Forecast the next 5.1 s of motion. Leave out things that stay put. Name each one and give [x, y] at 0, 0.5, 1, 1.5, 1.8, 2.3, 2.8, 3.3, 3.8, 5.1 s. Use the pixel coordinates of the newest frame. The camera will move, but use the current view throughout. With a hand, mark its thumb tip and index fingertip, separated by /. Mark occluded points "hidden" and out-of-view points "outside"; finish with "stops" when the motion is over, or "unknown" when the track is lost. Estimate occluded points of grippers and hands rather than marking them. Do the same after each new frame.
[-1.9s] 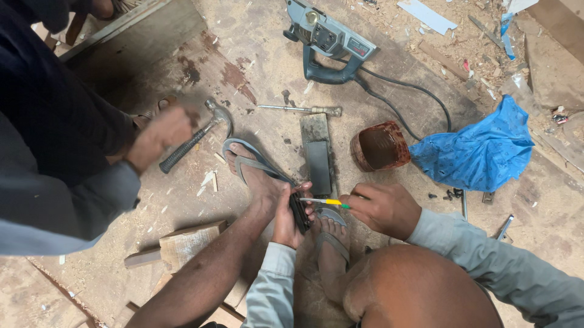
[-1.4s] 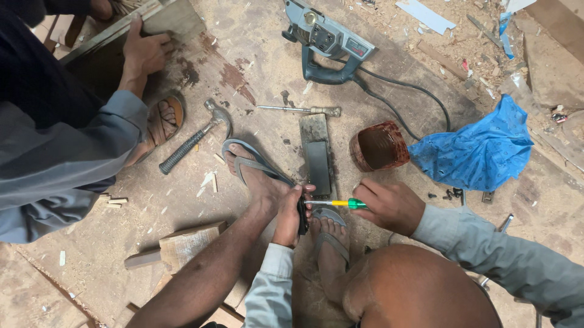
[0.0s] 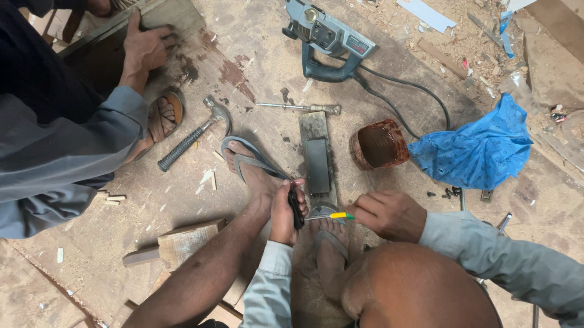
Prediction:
green and yellow screwdriver: [341, 215] [344, 219] [346, 227] [387, 202] stops
black planer blade holder: [296, 208] [298, 209] [307, 213] [307, 212] [311, 209] [321, 196] [331, 197] [323, 175] [321, 165] [313, 149]
reddish-brown plastic water container: [380, 146] [380, 146] [380, 146] [380, 146] [385, 140] [408, 138] [385, 130] stops
left hand: [285, 183]/[303, 182] [289, 184]/[305, 185] [301, 190]/[314, 189] [299, 195]/[304, 196] [308, 194]/[309, 192] [330, 196]/[309, 177] [340, 208]/[326, 170] [329, 187]/[315, 170] [323, 174]/[316, 161] [315, 159]/[307, 150]
right hand: [360, 220]/[350, 208] [363, 233]/[344, 218] [362, 235]/[350, 228] [395, 184]/[407, 165] [408, 133]/[413, 125] [410, 156]/[417, 143] [347, 192]/[332, 192] [327, 188]/[329, 160] [325, 173]/[318, 158] [317, 158]/[310, 147]

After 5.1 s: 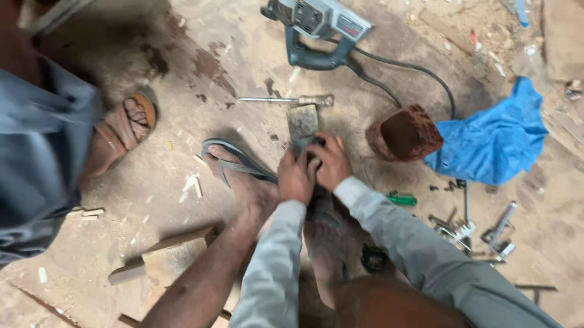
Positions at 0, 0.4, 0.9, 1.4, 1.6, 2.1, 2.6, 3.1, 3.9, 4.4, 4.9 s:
black planer blade holder: [312, 150] [307, 123] [305, 129] [307, 133] [318, 188] [315, 184] [314, 188] [317, 178] [305, 136] [305, 144] [317, 154]
left hand: [315, 162]/[305, 151] [312, 146]/[302, 138] [307, 152]/[298, 141] [312, 154]/[302, 145] [322, 193]/[311, 181] [322, 198]/[311, 185] [318, 194]/[305, 182] [321, 189]/[309, 177] [310, 155]/[302, 146] [308, 154]/[299, 144] [321, 168]/[311, 158]
right hand: [318, 161]/[309, 149] [314, 144]/[306, 134] [314, 149]/[302, 138] [315, 152]/[304, 141] [323, 191]/[313, 180] [323, 194]/[313, 184] [319, 192]/[310, 181] [322, 189]/[312, 178] [314, 154]/[304, 143] [312, 152]/[303, 140] [322, 167]/[314, 156]

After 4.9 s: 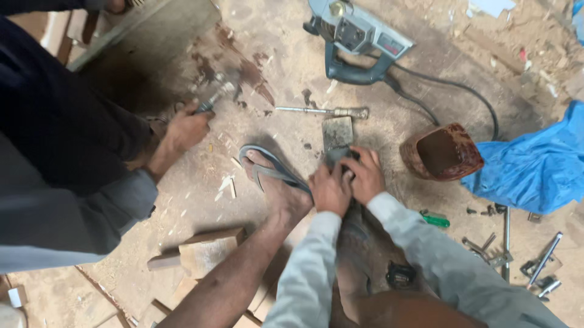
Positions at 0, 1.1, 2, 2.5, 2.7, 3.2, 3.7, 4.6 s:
black planer blade holder: [347, 164] [349, 145] [350, 190] [355, 192] [347, 155] [348, 149] [341, 141] [347, 184]
left hand: [350, 178]/[341, 168] [350, 164]/[342, 154] [354, 200]/[344, 187] [357, 201]/[348, 188] [349, 170]/[341, 161] [350, 165]/[342, 158] [344, 159]/[337, 151] [351, 191]/[341, 180]
right hand: [352, 176]/[344, 165] [351, 162]/[343, 150] [356, 197]/[347, 185] [359, 197]/[350, 186] [352, 168]/[343, 157] [353, 163]/[344, 153] [349, 161]/[340, 149] [353, 191]/[345, 181]

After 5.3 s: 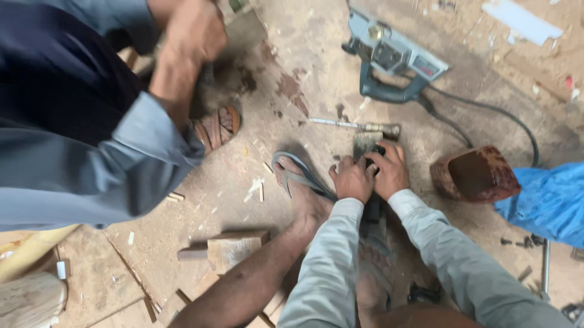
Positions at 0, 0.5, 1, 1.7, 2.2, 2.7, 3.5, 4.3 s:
black planer blade holder: [372, 159] [374, 164] [375, 181] [380, 193] [379, 180] [377, 166] [371, 207] [368, 170]
left hand: [374, 174]/[365, 167] [376, 183]/[367, 174] [378, 193]/[370, 185] [382, 204]/[374, 195] [379, 192]/[371, 182] [377, 179]/[369, 171] [375, 216]/[365, 203] [367, 180]/[360, 171]
right hand: [378, 173]/[368, 162] [380, 182]/[371, 171] [381, 192]/[373, 181] [386, 203]/[378, 193] [382, 191]/[373, 180] [380, 178]/[372, 168] [375, 212]/[368, 200] [370, 179]/[362, 169]

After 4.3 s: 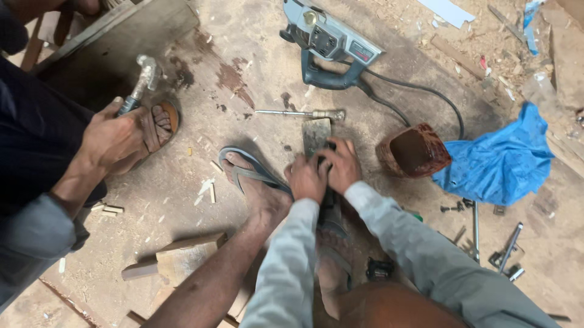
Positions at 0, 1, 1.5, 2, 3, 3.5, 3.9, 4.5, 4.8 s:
black planer blade holder: [325, 154] [342, 198] [334, 207] [333, 211] [334, 175] [341, 202] [336, 168] [343, 203] [337, 161]
left hand: [325, 164]/[317, 156] [317, 212]/[308, 193] [331, 219]/[328, 200] [339, 222]/[335, 198] [335, 186]/[323, 173] [342, 211]/[330, 198] [339, 179]/[330, 168] [345, 208]/[334, 195] [341, 173]/[332, 164]
right hand: [328, 163]/[319, 155] [366, 181]/[329, 194] [367, 186]/[331, 196] [360, 193]/[325, 201] [336, 185]/[329, 168] [344, 206]/[335, 194] [342, 177]/[332, 165] [345, 200]/[337, 189] [344, 174]/[338, 162]

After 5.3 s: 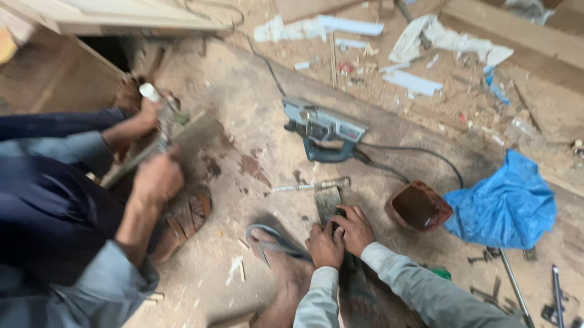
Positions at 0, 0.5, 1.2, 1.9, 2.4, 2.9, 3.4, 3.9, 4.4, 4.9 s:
black planer blade holder: [336, 220] [326, 229] [319, 217] [331, 252] [328, 250] [332, 243] [332, 229] [322, 219] [327, 212] [321, 211]
left hand: [342, 236]/[333, 228] [334, 245]/[324, 237] [324, 230]/[316, 222] [335, 262]/[325, 253] [332, 263]/[322, 255] [337, 254]/[327, 245] [337, 241]/[328, 233] [326, 230]/[318, 223] [333, 223]/[324, 216] [326, 224]/[318, 219]
right hand: [346, 233]/[336, 222] [336, 243]/[327, 234] [327, 229]/[318, 219] [337, 258]/[328, 249] [334, 259]/[326, 250] [340, 251]/[330, 242] [340, 238]/[329, 229] [329, 228]/[320, 220] [336, 222]/[325, 214] [329, 224]/[319, 215]

